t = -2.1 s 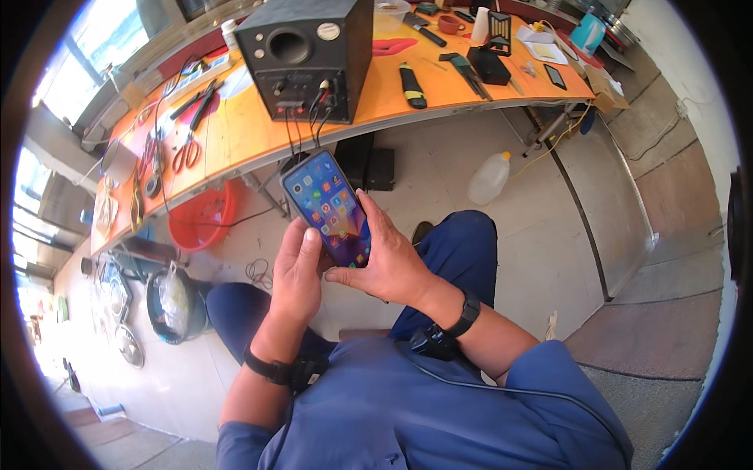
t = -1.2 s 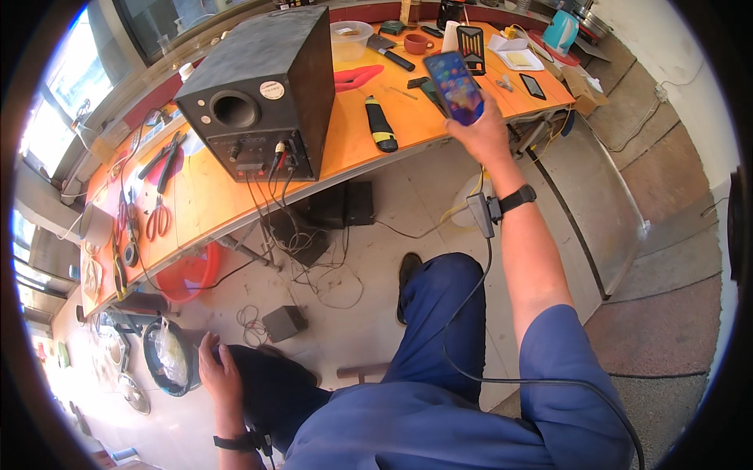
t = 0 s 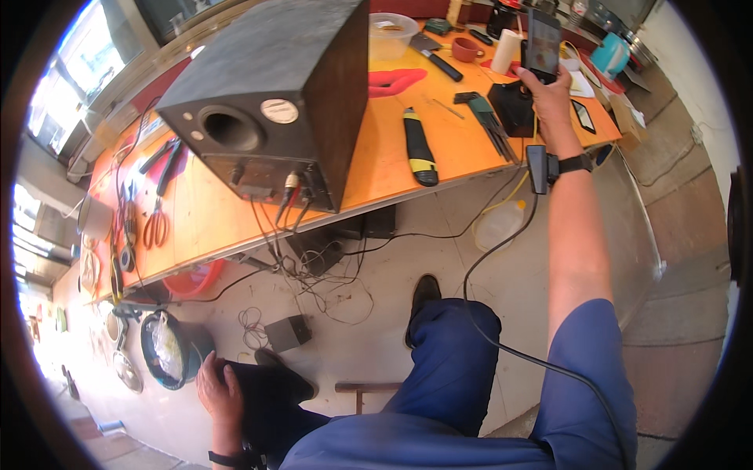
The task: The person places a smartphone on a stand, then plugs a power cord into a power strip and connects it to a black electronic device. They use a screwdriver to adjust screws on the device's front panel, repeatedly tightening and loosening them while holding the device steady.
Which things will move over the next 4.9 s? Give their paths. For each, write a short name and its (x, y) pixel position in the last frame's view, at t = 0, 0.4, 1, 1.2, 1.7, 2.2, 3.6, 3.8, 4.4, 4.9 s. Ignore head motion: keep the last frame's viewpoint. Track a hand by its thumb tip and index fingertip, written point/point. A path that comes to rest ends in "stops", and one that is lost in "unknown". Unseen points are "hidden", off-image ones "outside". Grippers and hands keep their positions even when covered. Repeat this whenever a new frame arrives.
right hand: (518, 69)/(545, 65) (515, 66)/(548, 63) (520, 55)/(553, 51) (518, 56)/(551, 52) (518, 52)/(550, 49) (513, 58)/(547, 53) (541, 73)/(536, 68) (541, 73)/(536, 67) (529, 59)/(538, 53) (514, 58)/(534, 50)

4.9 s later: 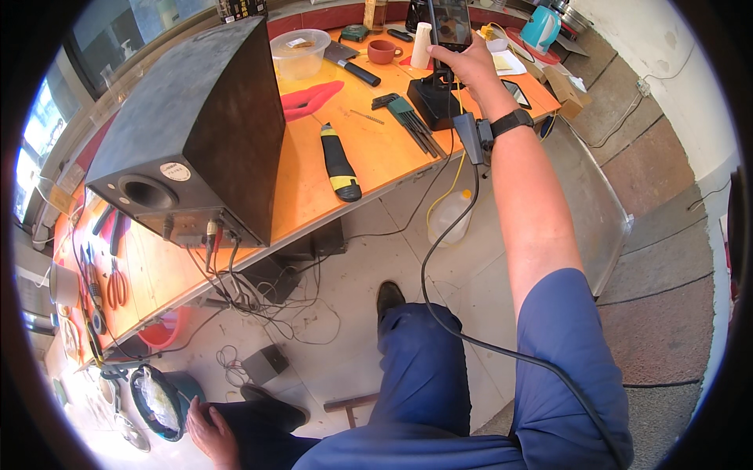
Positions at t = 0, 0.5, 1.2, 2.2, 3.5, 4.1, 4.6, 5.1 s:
smartphone: (451, 26) (495, 29) (564, 169) (594, 137) (451, 37) (450, 44) stops
black audio cable with jack plug: (434, 179) (450, 157) (401, 262) (352, 305) (295, 372) stops
left hand: (210, 411)/(193, 398) (210, 411)/(194, 398) (381, 315)/(362, 308) (375, 346)/(355, 350) (305, 373)/(298, 381) stops
right hand: (431, 50)/(452, 38) (471, 41)/(478, 42) (463, 206)/(456, 122) (499, 155)/(502, 125) (424, 65)/(461, 48) (425, 80)/(468, 54) (436, 104)/(472, 75) (435, 104)/(469, 75)

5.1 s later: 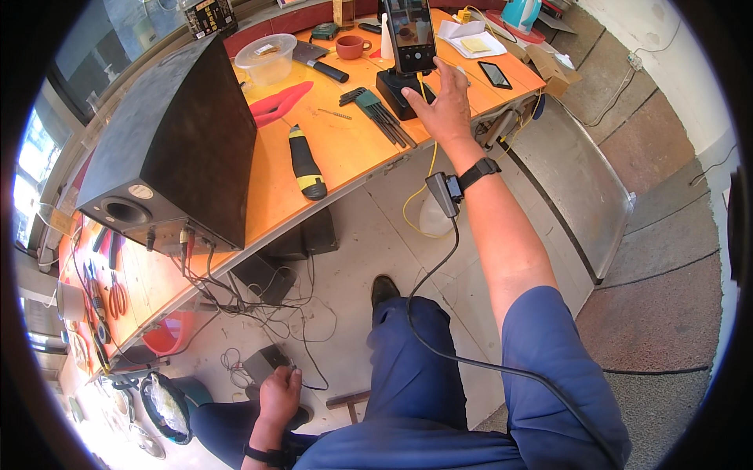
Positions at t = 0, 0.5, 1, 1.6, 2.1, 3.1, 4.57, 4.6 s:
black audio cable with jack plug: (295, 370) (295, 371) (294, 371) (294, 372) (283, 373) (257, 385) stops
left hand: (297, 372)/(292, 379) (298, 373)/(292, 381) (298, 374)/(291, 380) (297, 374)/(291, 381) (283, 374)/(278, 379) (256, 385)/(253, 388) stops
right hand: (405, 93)/(438, 60) (407, 93)/(437, 64) (412, 86)/(443, 57) (413, 90)/(444, 61) (430, 60)/(449, 8) (268, 137)/(277, 124) (260, 261)/(269, 225) (268, 277)/(273, 245)

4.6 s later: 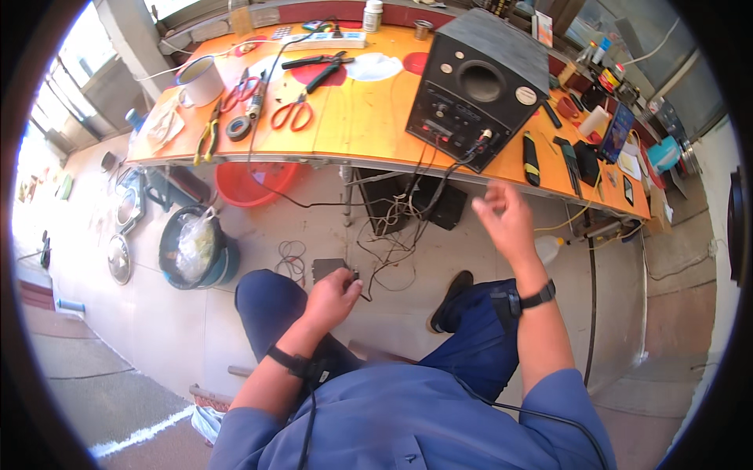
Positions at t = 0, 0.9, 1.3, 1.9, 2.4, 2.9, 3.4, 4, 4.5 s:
black audio cable with jack plug: (356, 281) (397, 293) (429, 270) (348, 59) (387, 49) (384, 49) (378, 46) stops
left hand: (361, 283)/(350, 282) (396, 287)/(396, 288) (345, 226)/(343, 229) (314, 6)/(301, 14) (327, 25)/(317, 29) (336, 41)/(332, 43) (336, 39)/(333, 41) (335, 43)/(331, 42) (336, 35)/(333, 39)
right hand: (474, 204)/(489, 187) (409, 318)/(400, 316) (446, 280)/(440, 275) (358, 67)/(356, 55) (382, 46)/(385, 44) (358, 54)/(373, 53) (343, 59)/(369, 48) stops

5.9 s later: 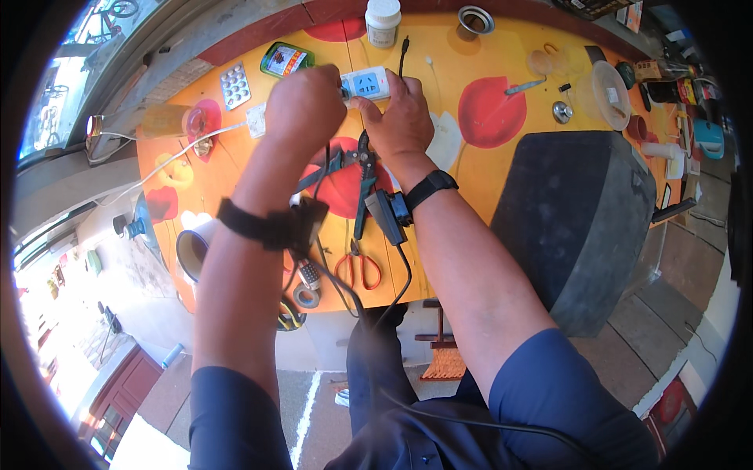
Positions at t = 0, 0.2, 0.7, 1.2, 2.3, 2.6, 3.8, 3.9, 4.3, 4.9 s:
black audio cable with jack plug: (402, 62) (402, 63) (403, 61) (405, 60) (401, 288) (439, 339) (458, 284) (457, 277) (449, 274) (456, 274)
black power cord with plug: (344, 88) (339, 89) (338, 81) (273, 140) (278, 202) stops
left hand: (330, 91)/(329, 88) (331, 90)/(329, 85) (321, 78)/(317, 75) (260, 149)/(260, 142) (324, 302)/(314, 287) (393, 341)/(392, 332) (403, 284)/(398, 280) (405, 280)/(401, 275) (405, 284)/(401, 277) (379, 287)/(377, 280)
right hand: (359, 106)/(388, 76) (359, 104)/(388, 75) (358, 101)/(389, 75) (360, 97)/(390, 71) (414, 325)/(401, 310) (452, 372)/(438, 368) (468, 278)/(463, 279) (466, 273)/(461, 273) (460, 275)/(458, 270) (470, 274)/(463, 271)

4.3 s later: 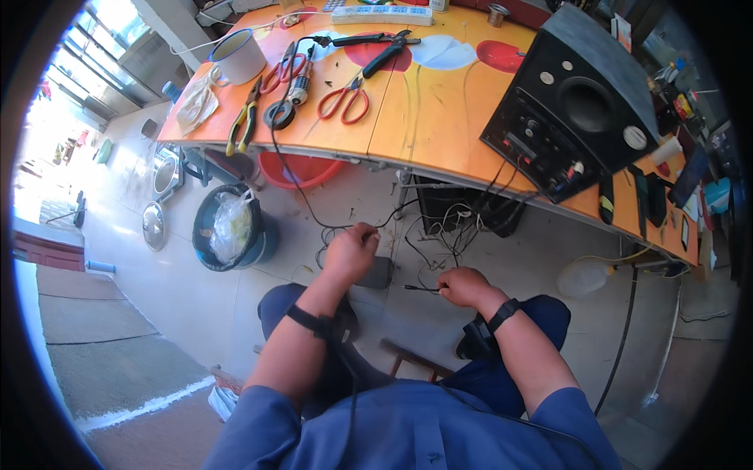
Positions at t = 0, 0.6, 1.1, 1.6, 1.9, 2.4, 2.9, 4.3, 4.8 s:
black audio cable with jack plug: (431, 289) (440, 290) (445, 287) (446, 284) (458, 277) (529, 260) hidden hidden hidden
left hand: (377, 236)/(375, 234) (345, 224)/(347, 222) (353, 226)/(353, 224) (312, 227)/(313, 223) (297, 240)/(297, 240) (299, 242)/(298, 238) (303, 244)/(300, 239) (310, 88)/(291, 79) (298, 75)/(278, 64)
right hand: (444, 292)/(442, 288) (457, 295)/(450, 290) (462, 293)/(458, 288) (463, 285)/(458, 282) (474, 282)/(471, 277) (547, 225)/(548, 220) (542, 238)/(542, 232) (480, 289)/(481, 278) (479, 287)/(479, 273)

